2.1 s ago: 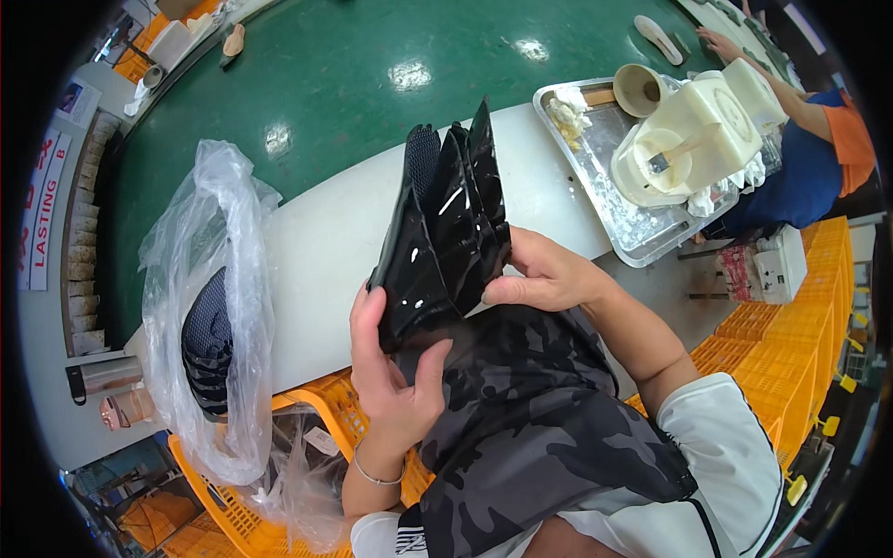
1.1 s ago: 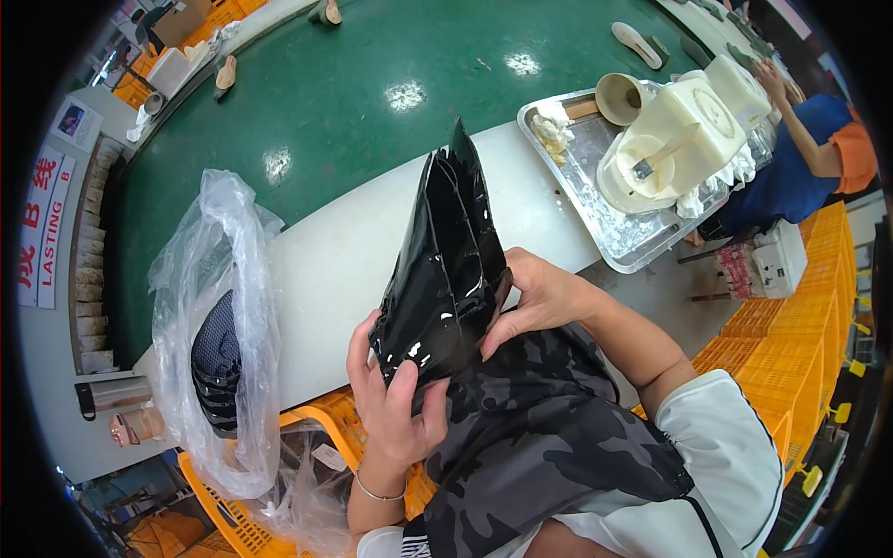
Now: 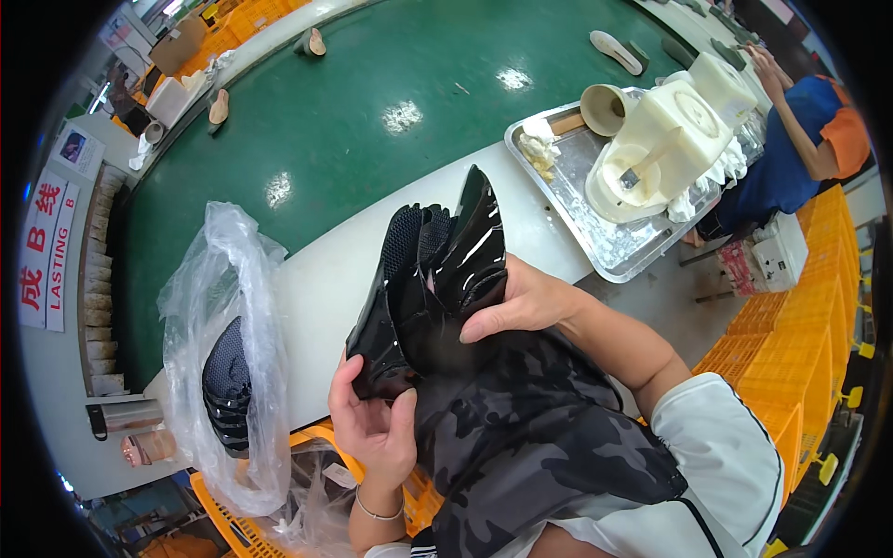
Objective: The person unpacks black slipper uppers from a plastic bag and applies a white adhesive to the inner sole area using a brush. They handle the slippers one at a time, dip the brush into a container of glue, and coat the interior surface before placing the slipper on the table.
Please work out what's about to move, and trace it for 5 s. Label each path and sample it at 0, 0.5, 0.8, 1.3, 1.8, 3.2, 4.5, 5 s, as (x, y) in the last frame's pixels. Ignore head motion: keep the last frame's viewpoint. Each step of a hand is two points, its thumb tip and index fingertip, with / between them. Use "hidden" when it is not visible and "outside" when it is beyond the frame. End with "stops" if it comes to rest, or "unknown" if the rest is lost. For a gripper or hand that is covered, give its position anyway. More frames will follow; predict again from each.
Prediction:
stack of glossy black slipper uppers: (396, 307) (340, 299) (360, 280) (366, 287) stops
black slipper upper with mesh lining: (472, 248) (496, 218) (530, 217) (533, 239) (482, 234) (507, 249) (582, 256) (558, 244)
wooden-handled glue brush: (646, 163) (646, 163) (646, 163) (646, 163) (646, 163) (648, 182) (672, 154) (678, 171)
left hand: (408, 393)/(349, 352) (362, 368)/(366, 341) (422, 346)/(402, 310) (531, 271)/(503, 232) (481, 238)/(468, 218) (490, 260)/(513, 223) (569, 261)/(588, 231) (549, 263)/(563, 224)
right hand: (460, 333)/(435, 298) (494, 305)/(485, 279) (522, 293)/(522, 248) (547, 337)/(532, 268) (651, 199)/(661, 177) (653, 178)/(647, 177) (671, 143)/(666, 143) (698, 157)/(678, 156)

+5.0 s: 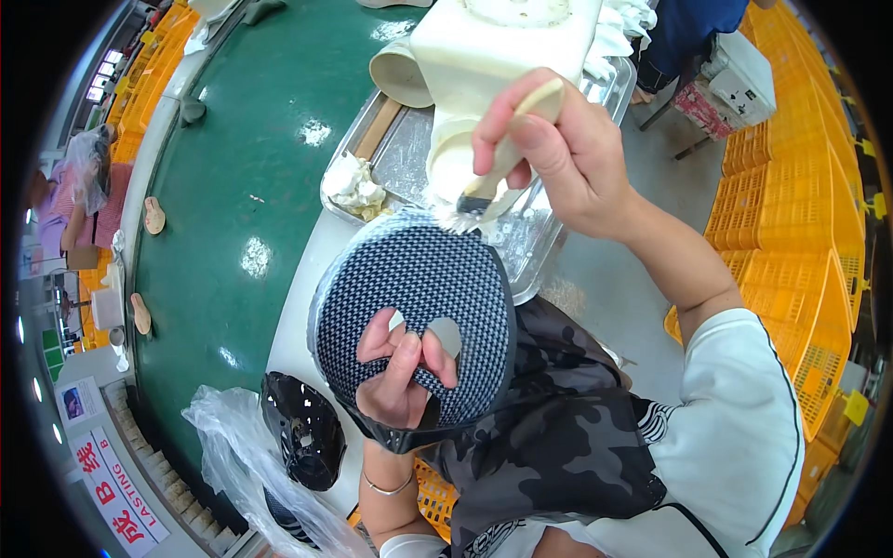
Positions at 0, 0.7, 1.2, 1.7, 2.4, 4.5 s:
black slipper upper with mesh lining: (413, 329) (387, 311) (400, 307) (409, 325) (388, 347) (314, 287)
wooden-handled glue brush: (500, 160) (536, 194) (532, 191) (533, 201) (526, 241) (484, 35)
left hand: (417, 351)/(403, 308) (403, 334)/(407, 309) (411, 307)/(405, 278) (415, 300)/(391, 263) (401, 316)/(378, 286) (363, 405)/(365, 412)
right hand: (519, 117)/(491, 127) (552, 132)/(537, 129) (509, 161)/(519, 132) (498, 212)/(511, 163) (493, 255)/(515, 202) outside

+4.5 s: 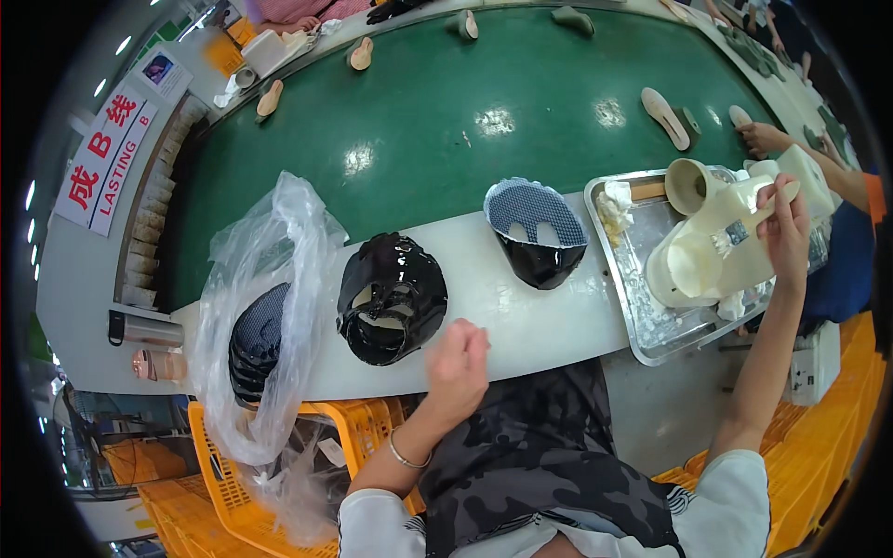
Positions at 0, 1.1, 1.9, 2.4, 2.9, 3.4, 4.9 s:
black slipper upper with mesh lining: hidden (278, 313) (610, 331) (623, 358) (608, 343) (587, 318) (611, 318)
wooden-handled glue brush: (754, 216) (750, 254) (779, 270) (754, 292) (782, 286) (771, 300) (748, 325)
left hand: (480, 330)/(475, 337) (284, 317)/(273, 298) (594, 334)/(634, 316) (616, 362)/(626, 360) (597, 346)/(631, 325) (580, 325)/(603, 301) (610, 310)/(612, 279)
right hand: (783, 188)/(773, 180) (749, 248)/(751, 239) (759, 272)/(752, 258) (731, 302)/(724, 285) (748, 281)/(740, 266) (751, 306)/(741, 296) (708, 317)/(719, 305)

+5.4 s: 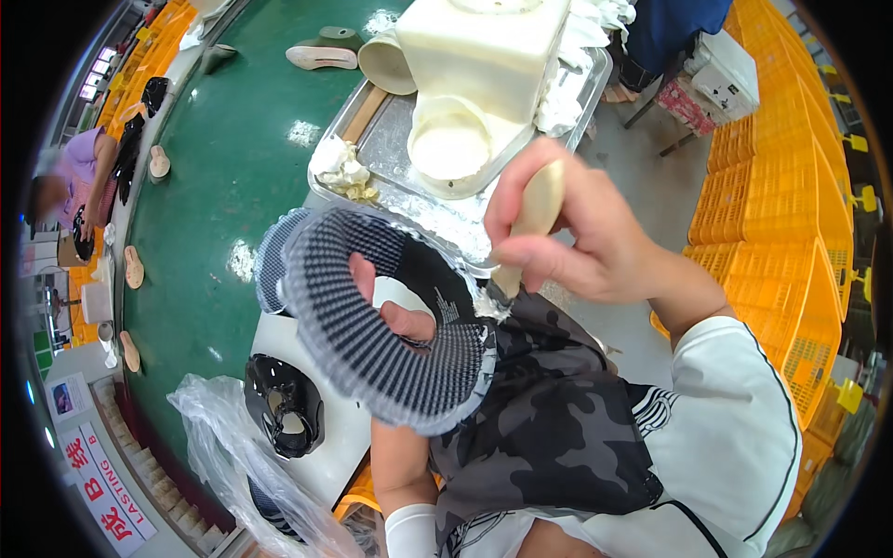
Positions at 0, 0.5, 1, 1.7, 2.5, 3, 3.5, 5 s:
black slipper upper with mesh lining: (391, 318) (393, 328) (401, 293) (347, 275) (318, 313) (317, 338) (189, 61) (210, 135)
wooden-handled glue brush: (523, 237) (534, 235) (502, 182) (511, 157) (504, 164) stops
left hand: (383, 296)/(350, 255) (382, 300)/(345, 265) (390, 303)/(382, 256) (380, 292)/(348, 274) (318, 361)/(291, 314) (367, 327)/(324, 308) (283, 312)/(251, 307) (308, 288)/(284, 273)
right hand: (504, 244)/(509, 203) (513, 256)/(527, 212) (480, 189)/(501, 152) (529, 155)/(526, 142) (576, 133)/(575, 117) (422, 330)/(401, 355) (257, 21)/(260, 31) (288, 61)/(290, 56)

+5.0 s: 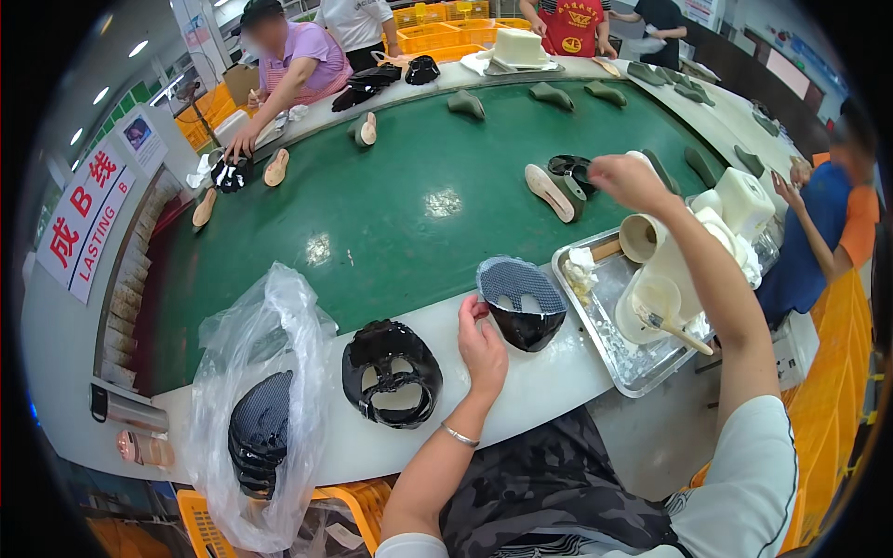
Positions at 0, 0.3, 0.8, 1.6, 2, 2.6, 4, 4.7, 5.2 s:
right hand: (600, 180)/(601, 177) (667, 187)/(668, 185) (654, 199)/(655, 202) (654, 199)/(655, 201) (654, 199)/(655, 201) (654, 198)/(655, 201) (646, 201)/(646, 199) stops

